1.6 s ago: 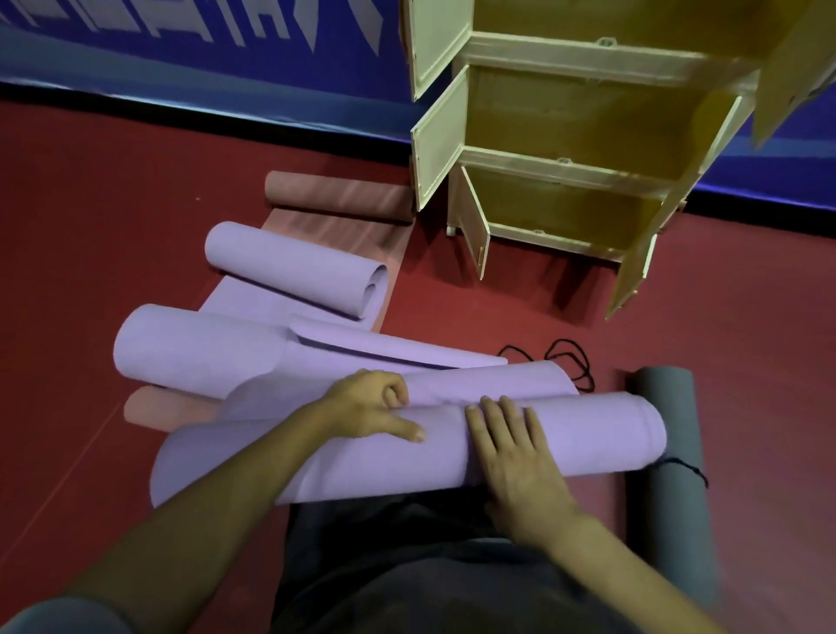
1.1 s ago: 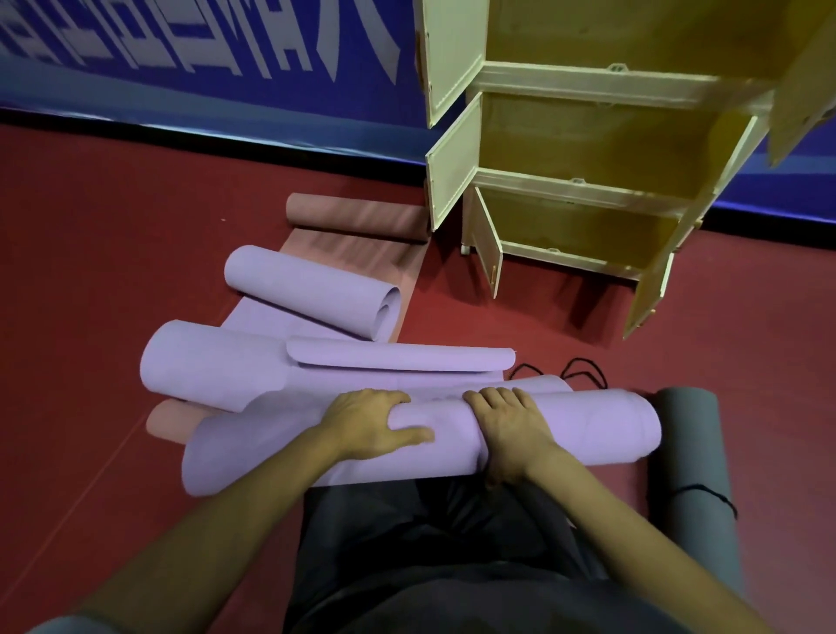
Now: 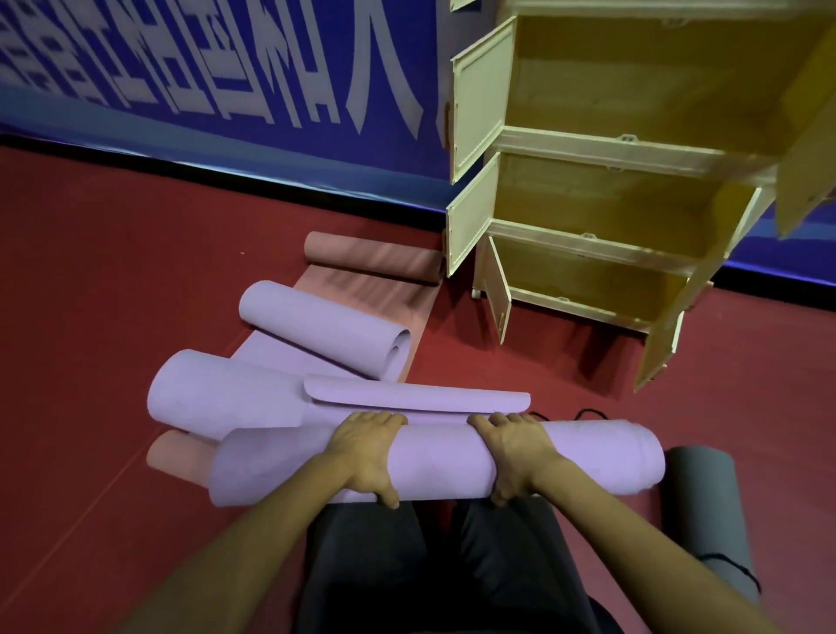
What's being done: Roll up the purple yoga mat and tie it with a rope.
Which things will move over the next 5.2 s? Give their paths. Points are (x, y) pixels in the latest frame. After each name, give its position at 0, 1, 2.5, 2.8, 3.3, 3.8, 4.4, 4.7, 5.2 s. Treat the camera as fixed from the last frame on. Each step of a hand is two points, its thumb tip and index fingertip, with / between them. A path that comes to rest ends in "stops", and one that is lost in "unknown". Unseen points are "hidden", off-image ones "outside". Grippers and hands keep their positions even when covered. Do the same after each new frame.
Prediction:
purple yoga mat: (438, 460) (488, 524) (517, 534) (545, 526) (491, 517) (490, 476) (488, 467) (489, 458) (485, 444)
left hand: (402, 505)/(406, 421) (425, 557)/(442, 476) (444, 580)/(455, 494) (484, 565)/(488, 479) (462, 553)/(476, 492) (471, 444)/(464, 418) (436, 520)/(452, 419) (437, 495)/(447, 420) (451, 483)/(460, 387)
right hand: (494, 501)/(474, 420) (560, 613)/(546, 515) outside/(552, 511) (615, 605)/(586, 495) (535, 566)/(537, 483) (536, 552)/(525, 438) (535, 523)/(518, 432) (519, 517)/(521, 417) (521, 489)/(520, 413)

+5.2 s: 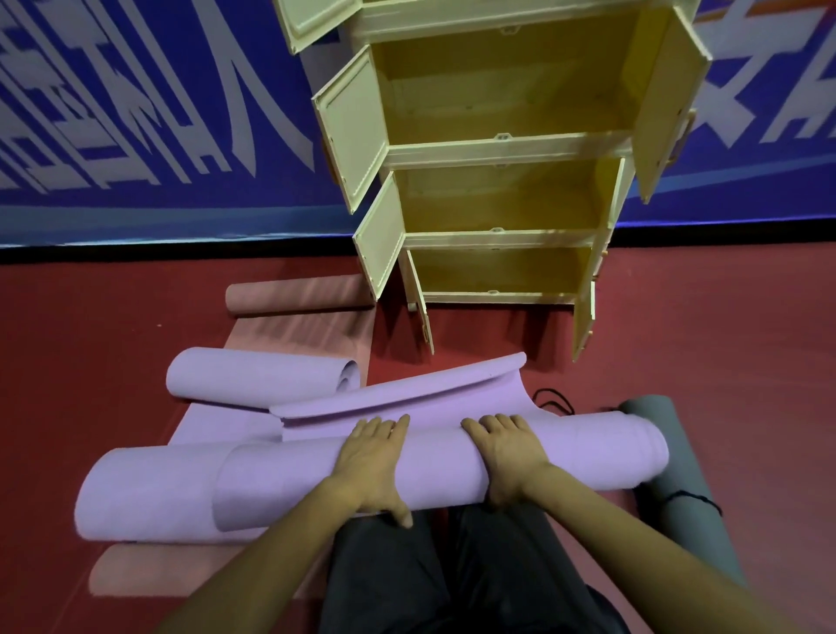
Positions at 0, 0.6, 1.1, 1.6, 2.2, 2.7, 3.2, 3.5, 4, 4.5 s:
purple yoga mat: (440, 465) (445, 476) (450, 510) (442, 466) (433, 457) (431, 485) (424, 488) (423, 474) (455, 326) (401, 339)
left hand: (414, 517)/(403, 414) (405, 526)/(403, 442) (407, 554)/(410, 494) (415, 443)/(410, 425) (409, 496)/(414, 434) (403, 487)/(403, 468) (370, 448)/(377, 402) (364, 424)/(368, 412) (408, 376)/(387, 356) (419, 382)/(372, 322)
right hand: (485, 499)/(466, 423) (496, 520)/(473, 436) (499, 551)/(479, 453) (454, 472)/(476, 446) (454, 428)/(476, 432) (467, 475)/(476, 480) (452, 488)/(450, 508) (442, 474)/(445, 488) (420, 372)/(461, 355) (400, 397)/(442, 364)

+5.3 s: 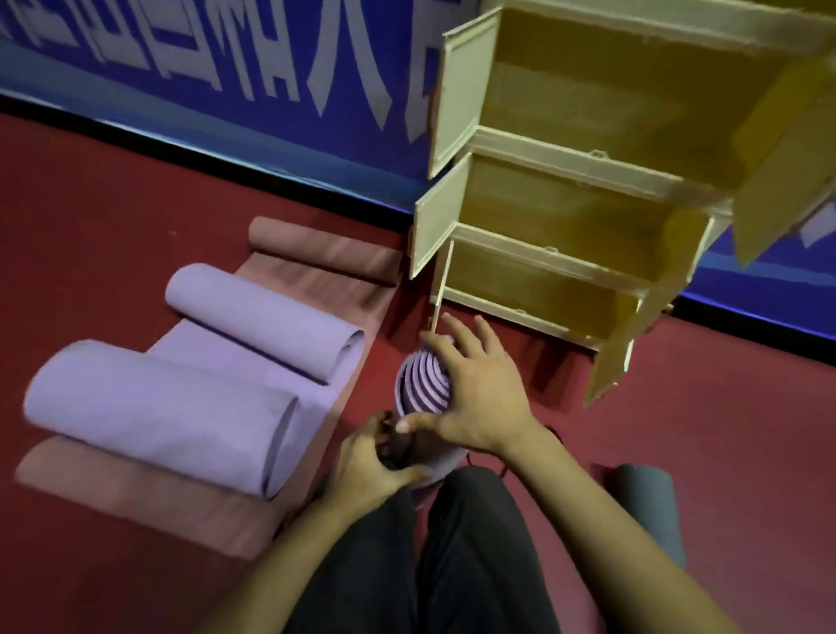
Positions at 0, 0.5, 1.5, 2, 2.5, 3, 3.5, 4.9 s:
purple yoga mat: (426, 412) (427, 398) (431, 367) (464, 387) (487, 383) (488, 396) (500, 369) (501, 418)
black rope loop: (489, 467) (489, 467) (489, 467) (489, 467) (489, 467) hidden hidden (569, 357)
left hand: (431, 474)/(399, 428) (463, 443)/(402, 356) (481, 405)/(470, 335) (529, 432)/(541, 376) (533, 424)/(546, 369) (539, 447)/(559, 390) (541, 402)/(548, 347) (493, 454)/(469, 368)
right hand: (395, 421)/(426, 318) (417, 431)/(421, 325) (516, 418)/(529, 407) (505, 500)/(515, 502) (499, 495)/(502, 504) (488, 482)/(494, 486) (492, 456)/(500, 466) (517, 465)/(521, 322)

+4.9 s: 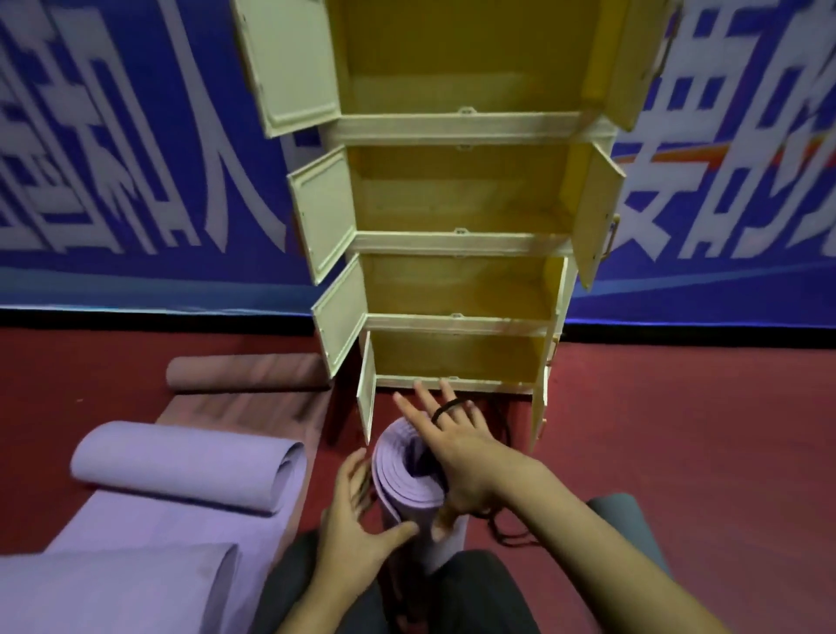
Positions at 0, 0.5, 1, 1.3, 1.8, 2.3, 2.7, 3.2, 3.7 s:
purple yoga mat: (415, 490) (400, 505) (395, 526) (393, 528) (394, 520) (388, 505) stops
black rope loop: (451, 409) (410, 401) (392, 415) (388, 417) (392, 437) (382, 476) (400, 471) (391, 464) (386, 535)
left hand: (415, 532)/(371, 449) (356, 499)/(358, 464) (362, 426)/(364, 424) (346, 451)/(350, 455) (376, 453)/(375, 472) (354, 533)/(332, 545) (353, 508)/(340, 492) (330, 459)/(341, 468) (340, 538)/(340, 507)
right hand: (433, 534)/(399, 391) (353, 509)/(363, 414) (346, 521)/(358, 430) (348, 522)/(351, 394) (365, 502)/(358, 391) (385, 445)/(361, 377) (431, 411)/(416, 387) (405, 414)/(400, 422) (413, 515)/(405, 464)

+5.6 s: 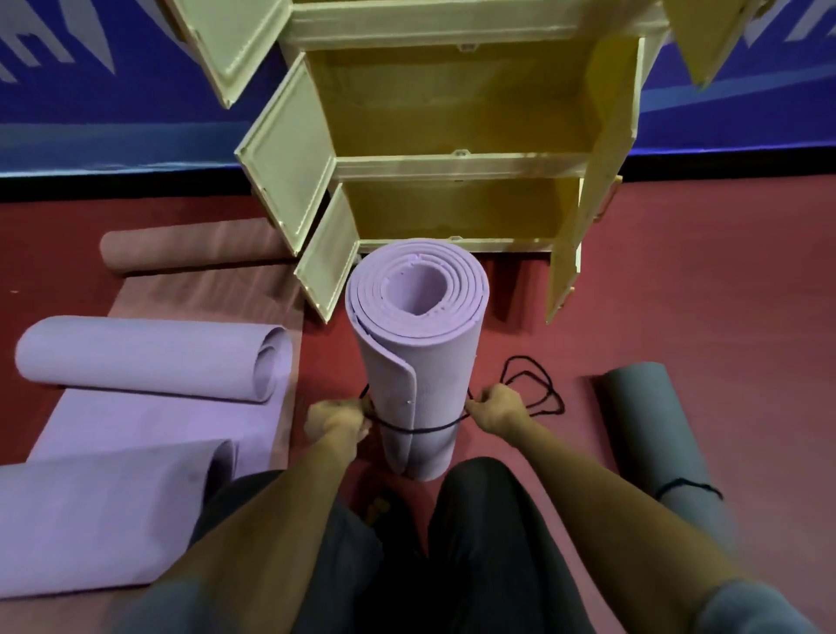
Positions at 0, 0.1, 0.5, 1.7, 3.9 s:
purple yoga mat: (418, 359) (418, 359) (442, 373) (644, 414) (541, 397)
black rope loop: (418, 429) (415, 438) (436, 454) (658, 492) (597, 478)
right hand: (465, 400)/(483, 417) (463, 408)/(479, 421) (444, 453)/(460, 391) (642, 493)/(694, 426) (538, 430)/(545, 438)

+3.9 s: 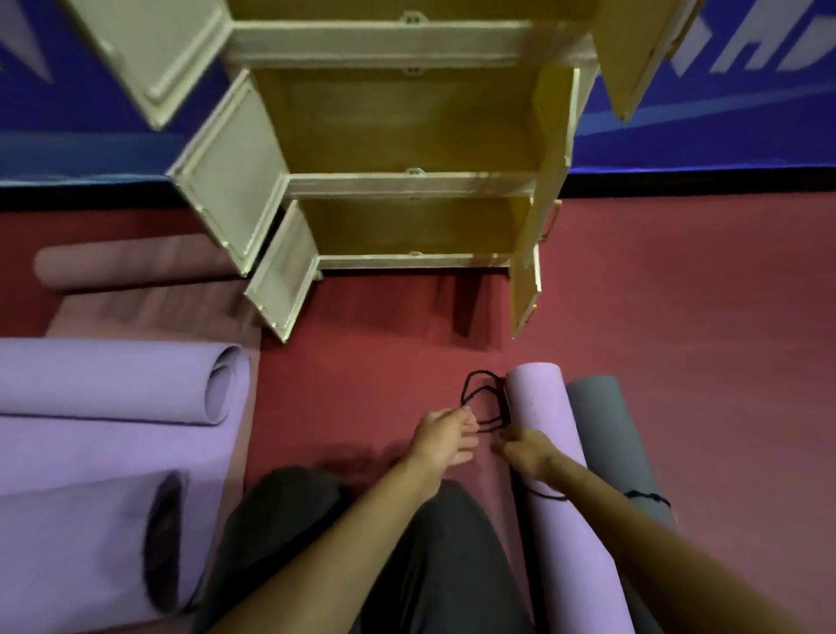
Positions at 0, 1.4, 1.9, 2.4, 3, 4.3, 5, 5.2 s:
purple yoga mat: (111, 471) hidden outside outside outside outside outside outside
right hand: (490, 449)/(497, 457) (169, 473)/(195, 465) (59, 478)/(91, 491) (3, 533)/(22, 488) (157, 329)/(154, 386) outside outside outside

